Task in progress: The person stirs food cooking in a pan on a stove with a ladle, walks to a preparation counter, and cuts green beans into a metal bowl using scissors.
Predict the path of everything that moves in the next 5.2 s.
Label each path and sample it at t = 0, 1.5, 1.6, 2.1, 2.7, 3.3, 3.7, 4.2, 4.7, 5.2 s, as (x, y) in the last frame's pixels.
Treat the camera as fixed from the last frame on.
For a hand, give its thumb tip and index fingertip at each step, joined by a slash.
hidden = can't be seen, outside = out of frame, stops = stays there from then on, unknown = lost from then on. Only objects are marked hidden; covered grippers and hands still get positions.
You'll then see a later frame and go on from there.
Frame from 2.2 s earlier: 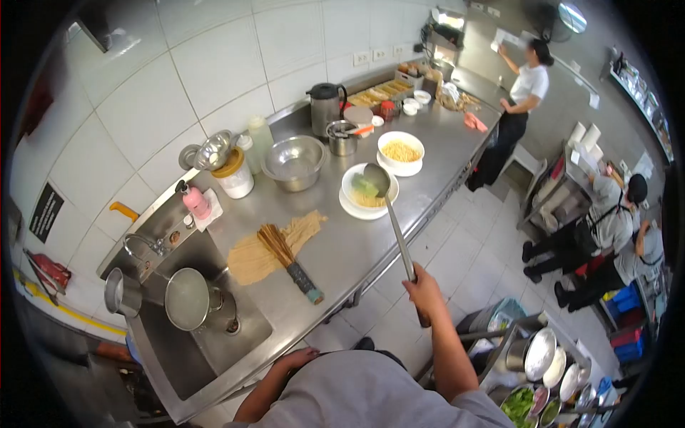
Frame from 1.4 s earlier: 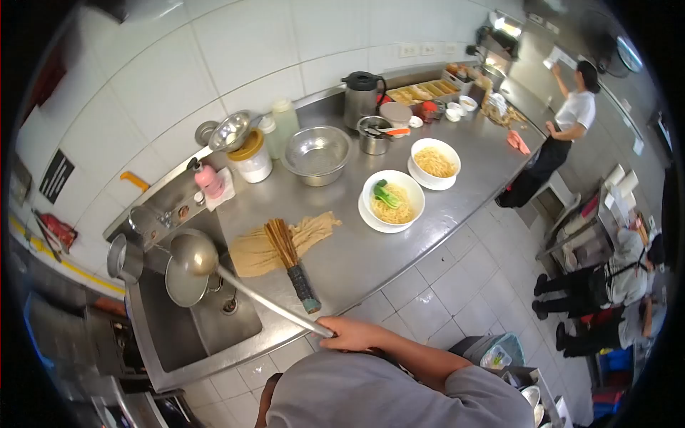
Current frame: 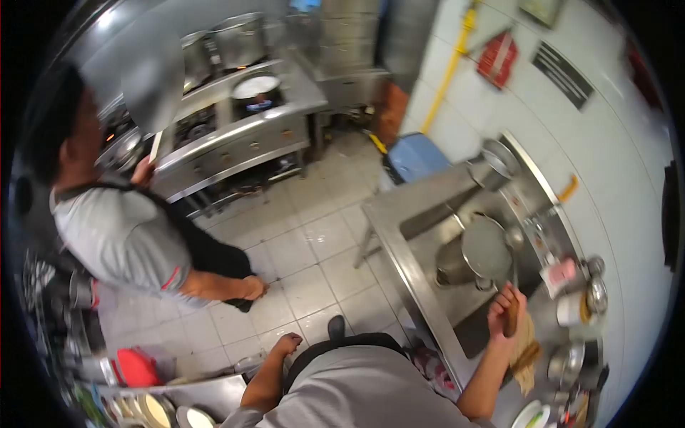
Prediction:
long metal ladle with wooden handle: (514, 284) (291, 317) (280, 318) (160, 282) (191, 273) (156, 286) (157, 255) (112, 262) (74, 208) (97, 182)
left hand: (301, 337)/(301, 337) (260, 350)/(261, 339) (248, 350)/(248, 340) (211, 360)/(210, 356) (214, 333)/(219, 331) (212, 347)/(219, 352) (172, 353)/(177, 356) (126, 336)/(129, 337) (110, 336)/(113, 336) (107, 317)/(111, 319)
right hand: (518, 288)/(510, 280) (304, 305)/(299, 319) (282, 306)/(280, 320) (173, 289)/(178, 291) (197, 260)/(195, 256) (168, 266)/(169, 263) (170, 250)/(174, 244) (124, 269)/(131, 266) (81, 234)/(84, 232) (102, 196)/(103, 190)

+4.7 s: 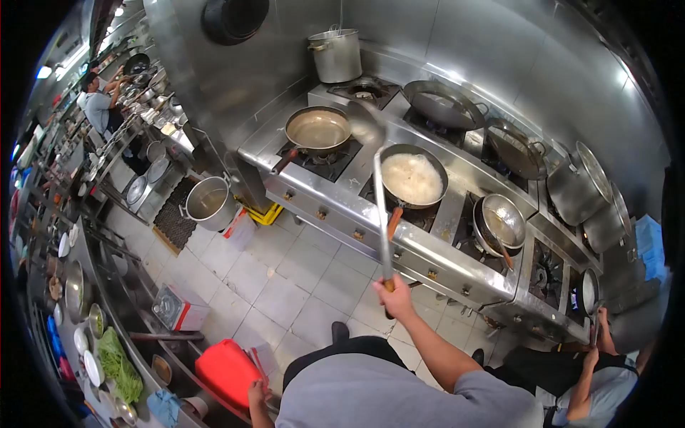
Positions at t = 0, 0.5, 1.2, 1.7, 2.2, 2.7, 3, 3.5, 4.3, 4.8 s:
long metal ladle with wooden handle: (381, 209) (442, 211) (409, 215) (407, 221) (438, 213) (421, 208) (415, 213) (425, 214) (324, 164) hidden
left hand: (261, 376)/(264, 377) (268, 345)/(268, 345) (256, 344)/(256, 344) (239, 345)/(241, 344) (250, 343)/(252, 344) (251, 344)/(253, 346) (256, 348)/(257, 347) (249, 343)/(250, 343) (257, 361)/(260, 363) (264, 384)/(273, 389)
right hand: (374, 285)/(380, 283) (444, 252)/(451, 247) (420, 230)/(412, 234) (412, 255)/(408, 250) (432, 255)/(441, 248) (424, 238)/(424, 238) (427, 235)/(420, 234) (423, 261)/(432, 242) (323, 177)/(326, 170) (312, 186)/(307, 186)

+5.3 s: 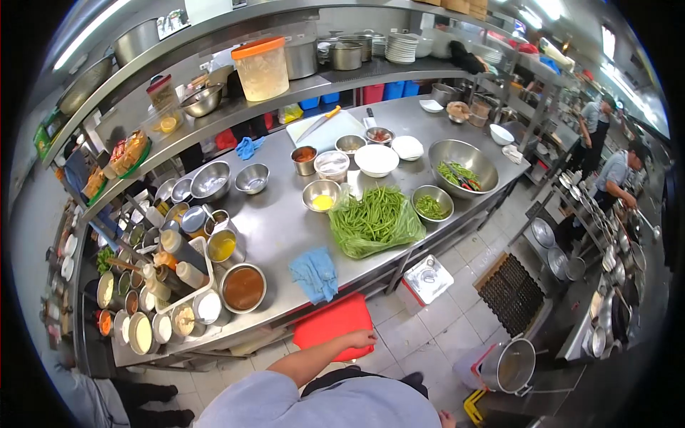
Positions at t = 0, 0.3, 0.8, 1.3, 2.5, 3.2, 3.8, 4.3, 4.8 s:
kitchen scissors with black and red handles: (460, 179) (460, 179) (460, 179) (460, 179) (479, 174) (474, 186) (474, 190) (463, 211) (462, 205)
green bean: hidden hidden hidden hidden (402, 164) (455, 172) (453, 178) (431, 205) (429, 189)
left hand: (376, 340)/(374, 337) (378, 349)/(377, 349) (414, 270)/(412, 273) (380, 188)/(374, 188) (400, 163)/(403, 163) (456, 169)/(457, 173) (451, 176)/(451, 178) (426, 204)/(426, 206) (428, 190)/(429, 190)
right hand: (444, 410)/(443, 407) (463, 366)/(462, 363) (500, 270)/(497, 267) (481, 186)/(480, 179) (479, 184)/(476, 173) (472, 196)/(470, 194) (475, 200)/(474, 195) (466, 219)/(464, 219) (464, 214)/(457, 210)

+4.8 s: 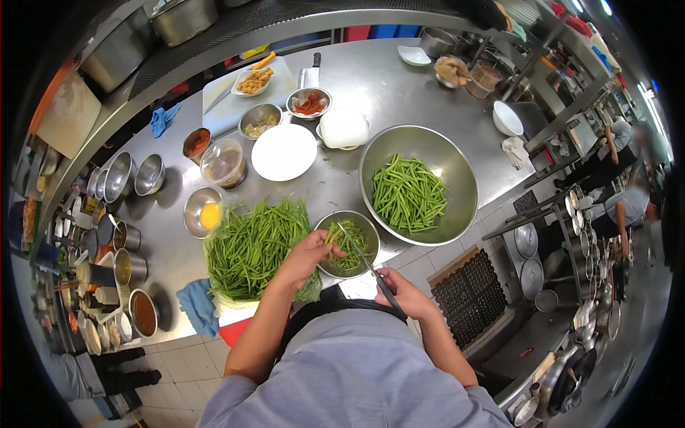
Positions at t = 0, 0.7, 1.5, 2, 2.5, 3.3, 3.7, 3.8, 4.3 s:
kitchen scissors with black and red handles: (378, 278) (370, 269) (366, 273) (375, 279) (374, 282) (406, 287) (403, 287) (403, 290) (395, 289)
green bean: (333, 236) (323, 234) (318, 236) (306, 226) (401, 176) hidden hidden hidden hidden
left hand: (329, 240)/(335, 235) (325, 232)/(325, 231) (321, 231)/(328, 230) (314, 227)/(314, 225) (402, 179)/(396, 156) (418, 167)/(423, 158) (436, 156)/(437, 143) (429, 153)/(428, 141) (229, 257)/(228, 256)
right hand: (374, 296)/(375, 273) (366, 289)/(373, 269) (366, 299)/(374, 272) (376, 301)/(382, 283) (375, 302)/(383, 285) (410, 310)/(415, 296) (417, 307)/(416, 289) (417, 308)/(415, 290) (394, 319)/(391, 299)

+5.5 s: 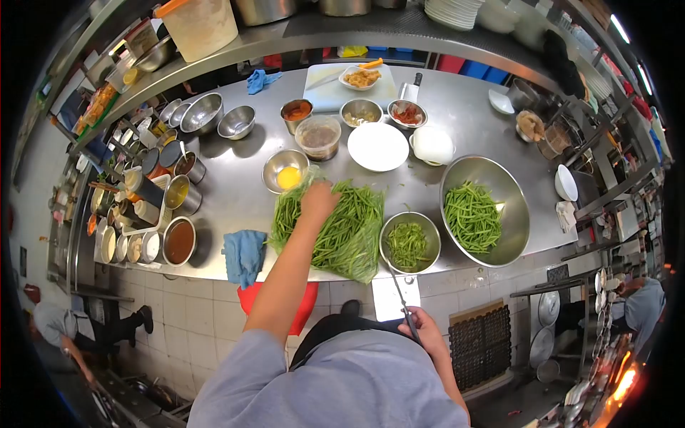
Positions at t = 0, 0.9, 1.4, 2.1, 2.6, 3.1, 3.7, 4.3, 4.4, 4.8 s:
kitchen scissors with black and red handles: (404, 305) (419, 275) (414, 282) (420, 290) (424, 290) (424, 292) (422, 289) (419, 298) (416, 296) (415, 294)
green bean: hidden (377, 226) (390, 241) (401, 253) (402, 257) (394, 234) (393, 238) stops
left hand: (338, 193)/(330, 189) (363, 232)/(365, 237) (390, 245)/(388, 249) (401, 251)/(395, 255) (402, 260)/(394, 259) (391, 221)/(393, 221) (395, 233)/(395, 232) (381, 225)/(388, 222) (383, 226)/(390, 224) (393, 233)/(397, 234)
right hand: (398, 326)/(403, 308) (410, 296)/(419, 277) (409, 299)/(417, 286) (413, 303)/(419, 294) (419, 302)/(423, 294) (419, 307)/(420, 299) (417, 300)/(417, 293) (410, 310)/(417, 298) stops

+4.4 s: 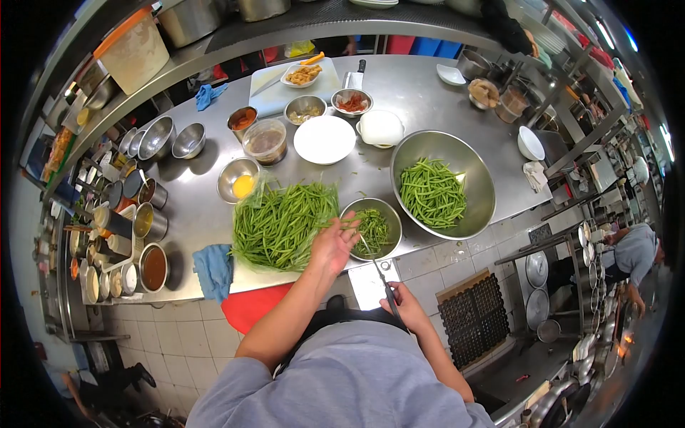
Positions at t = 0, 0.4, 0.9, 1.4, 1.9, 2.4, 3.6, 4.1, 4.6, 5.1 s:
green bean: (349, 227) (344, 229) (336, 222) (274, 198) hidden hidden hidden hidden hidden hidden
left hand: (336, 217)/(343, 214) (347, 222)/(351, 223) (341, 215)/(341, 215) (285, 198)/(286, 197) (278, 227)/(268, 222) (342, 240)/(343, 233) (352, 230)/(351, 229) (330, 223)/(337, 232) (291, 220)/(285, 216) (308, 222)/(302, 219)
right hand: (379, 298)/(386, 283) (376, 296)/(385, 281) (378, 300)/(383, 291) (383, 300)/(388, 290) (378, 300)/(383, 289) (375, 285)/(377, 272) (378, 286)/(376, 278) (378, 287)/(376, 286) (377, 292)/(376, 290) (372, 303)/(376, 290)

